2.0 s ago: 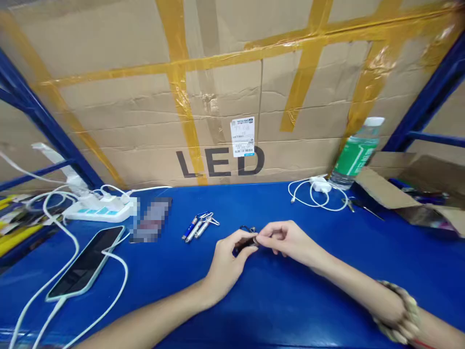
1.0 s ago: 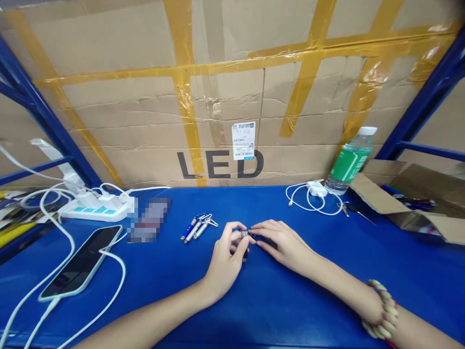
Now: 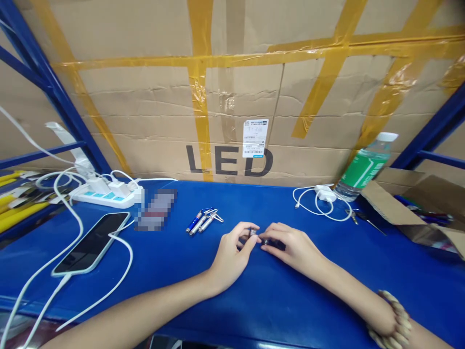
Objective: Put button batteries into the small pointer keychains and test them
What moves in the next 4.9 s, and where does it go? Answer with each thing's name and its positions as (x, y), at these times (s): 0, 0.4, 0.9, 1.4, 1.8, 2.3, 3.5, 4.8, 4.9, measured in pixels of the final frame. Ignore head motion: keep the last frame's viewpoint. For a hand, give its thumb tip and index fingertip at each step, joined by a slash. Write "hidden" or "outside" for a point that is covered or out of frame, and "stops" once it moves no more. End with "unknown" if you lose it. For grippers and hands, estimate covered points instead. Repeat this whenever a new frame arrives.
black pointer keychain body: (246, 238) (244, 236) (244, 235) (244, 237) (245, 237) (248, 236) (249, 239) (260, 258) (258, 256)
small pointer end cap with ring: hidden hidden hidden hidden hidden hidden (273, 230) (271, 258) (269, 255)
left hand: (257, 235)/(261, 230) (255, 233)/(259, 229) (256, 233)/(259, 229) (257, 234)/(258, 230) (257, 233)/(258, 230) (258, 233)/(263, 231) (256, 237)/(262, 236) (263, 258)/(265, 268) (262, 254)/(265, 265)
right hand: (264, 245)/(257, 242) (261, 245)/(262, 244) (265, 234)/(275, 236) (267, 230)/(278, 245) (274, 223)/(267, 225) (286, 210)/(271, 209) (273, 229)/(271, 230) (268, 258)/(276, 275) (265, 255)/(277, 272)

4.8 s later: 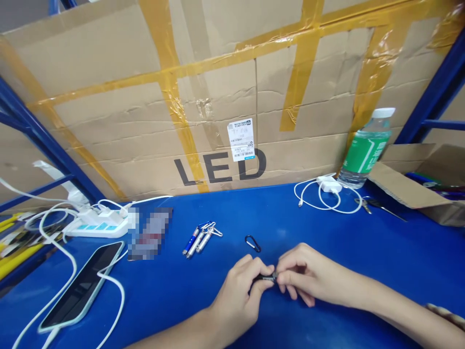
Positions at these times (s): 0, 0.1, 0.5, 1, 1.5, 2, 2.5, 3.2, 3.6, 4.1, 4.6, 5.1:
black pointer keychain body: (264, 277) (262, 274) (258, 265) (253, 260) (256, 267) (262, 269) (267, 278) (268, 281) (265, 275) (254, 262) (258, 271) (259, 273)
small pointer end cap with ring: (275, 276) (273, 273) (268, 263) (263, 254) (267, 262) (273, 267) (280, 277) (276, 282) (272, 275) (262, 259) (268, 267) (269, 270)
left hand: (268, 276)/(272, 289) (266, 272)/(271, 284) (263, 263)/(279, 263) (260, 258)/(268, 266) (263, 266)/(271, 280) (266, 267)/(273, 283) (271, 277)/(279, 289) (269, 279)/(277, 282) (265, 274)/(278, 274) (258, 260)/(266, 263) (262, 270)/(265, 280) (260, 269)/(263, 279)
right hand: (271, 278)/(285, 298) (268, 274)/(285, 294) (261, 265)/(278, 282) (266, 259)/(263, 253) (271, 265)/(268, 258) (273, 266)/(269, 266) (278, 282)/(283, 277) (273, 291)/(285, 309) (266, 275)/(284, 304) (265, 266)/(263, 256) (266, 267)/(268, 267) (267, 271)/(272, 275)

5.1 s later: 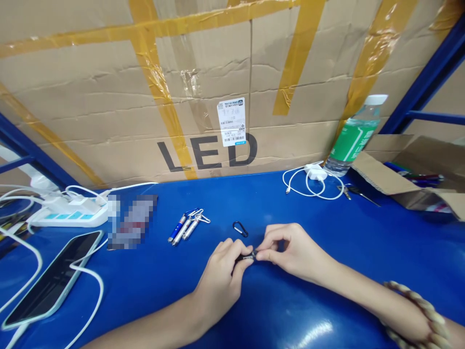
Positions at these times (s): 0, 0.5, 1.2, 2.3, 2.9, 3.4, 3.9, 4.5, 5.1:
black pointer keychain body: (245, 257) (245, 254) (246, 261) (245, 257) (242, 257) (242, 255) (240, 252) (242, 253) (235, 246)
small pointer end cap with ring: (255, 254) (255, 252) (260, 258) (256, 254) (254, 254) (253, 253) (253, 248) (255, 250) (248, 238)
left hand: (246, 254)/(249, 262) (248, 254)/(250, 260) (256, 261)/(259, 260) (250, 253)/(259, 268) (250, 255)/(253, 263) (248, 252)/(250, 261) (252, 252)/(252, 251) (254, 255)/(255, 249) (246, 241)/(251, 241)
right hand: (252, 255)/(257, 259) (250, 258)/(261, 257) (258, 264)/(265, 263) (262, 253)/(255, 253) (256, 254)/(256, 257) (251, 250)/(258, 258) (251, 246)/(257, 252) (252, 255)/(261, 253) (252, 241)/(251, 234)

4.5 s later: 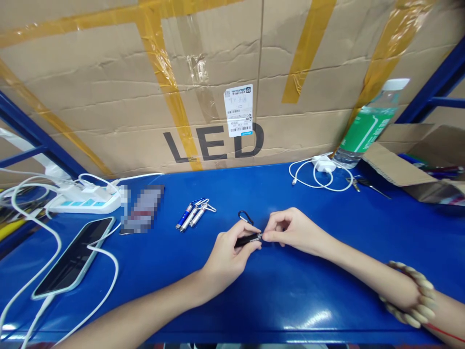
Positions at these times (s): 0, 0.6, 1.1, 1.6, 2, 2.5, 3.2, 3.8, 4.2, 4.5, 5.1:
black pointer keychain body: (248, 239) (241, 232) (244, 237) (250, 240) (250, 245) (248, 241) (252, 247) (250, 245) (248, 244) (249, 241) (237, 229)
small pointer end cap with ring: (261, 237) (254, 225) (257, 231) (261, 238) (261, 243) (259, 239) (265, 245) (261, 244) (260, 240) (260, 237) (246, 221)
left hand: (260, 241)/(261, 236) (252, 228)/(257, 228) (256, 232)/(263, 235) (255, 238)/(262, 246) (255, 244)/(254, 251) (257, 241)/(262, 238) (256, 246)/(257, 254) (255, 244)/(257, 253) (252, 242)/(258, 245) (256, 241)/(266, 241) (247, 225)/(252, 224)
right hand: (258, 241)/(266, 240) (258, 228)/(257, 222) (262, 234)/(258, 231) (265, 238)/(262, 241) (255, 243)/(262, 245) (255, 240)/(268, 244) (261, 246)/(269, 249) (259, 241)/(269, 261) (253, 241)/(266, 257) (254, 239)/(265, 255) (261, 221)/(258, 220)

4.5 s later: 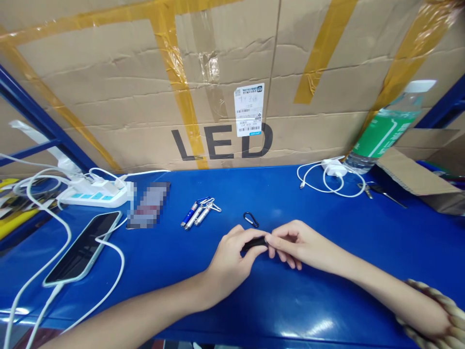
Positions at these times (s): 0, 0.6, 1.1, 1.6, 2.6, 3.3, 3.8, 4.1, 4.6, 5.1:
black pointer keychain body: (254, 243) (243, 230) (235, 226) (241, 231) (246, 236) (255, 235) (238, 222) (222, 216) (235, 227) (251, 241)
black carabiner clip: (251, 220) (251, 220) (259, 231) (260, 236) (263, 229) (263, 226) (256, 224) (234, 216) (224, 207) (281, 241)
small pointer end cap with ring: (266, 240) (252, 223) (238, 214) (244, 222) (250, 228) (258, 230) (245, 221) hidden hidden hidden
bunch of blue and silver pointer keychains: (199, 212) (199, 212) (199, 212) (199, 212) (199, 212) (199, 212) (199, 212) (199, 212) (210, 205) (258, 230)
left hand: (262, 243)/(272, 245) (253, 227)/(258, 226) (251, 222)/(244, 230) (253, 226)/(246, 239) (261, 234)/(251, 245) (257, 229)/(260, 247) (243, 223)/(242, 225) (227, 216)/(221, 208) (216, 214)/(207, 205) (260, 244)/(258, 210)
right hand: (261, 242)/(271, 259) (268, 224)/(264, 222) (263, 241)/(260, 237) (264, 240)/(258, 235) (267, 233)/(259, 231) (271, 233)/(258, 219) (270, 228)/(256, 209) (270, 232)/(256, 219) (270, 234)/(257, 226) (262, 242)/(255, 208)

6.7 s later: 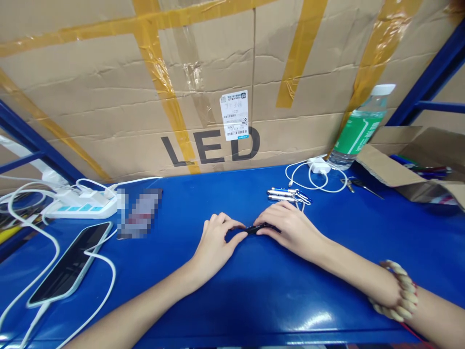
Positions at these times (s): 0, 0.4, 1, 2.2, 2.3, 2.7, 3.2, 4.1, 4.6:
black pointer keychain body: (254, 229) (243, 234) (260, 227) (262, 227) (261, 224) (260, 227) (249, 227) hidden hidden
black carabiner clip: (282, 218) (273, 236) hidden hidden hidden hidden (273, 231) hidden hidden
left hand: (245, 231)/(247, 229) (247, 234)/(247, 235) (234, 215)/(236, 213) (230, 215)/(238, 217) (230, 215)/(238, 218) (245, 226)/(247, 223) (245, 231)/(250, 220) (247, 240)/(262, 224) (239, 226)/(245, 205)
right hand: (257, 229)/(256, 228) (253, 236)/(246, 233) (253, 228)/(249, 229) (253, 232)/(251, 229) (255, 228)/(249, 226) (257, 229)/(249, 226) (259, 235)/(244, 221) (263, 220)/(256, 221) (280, 209)/(276, 198)

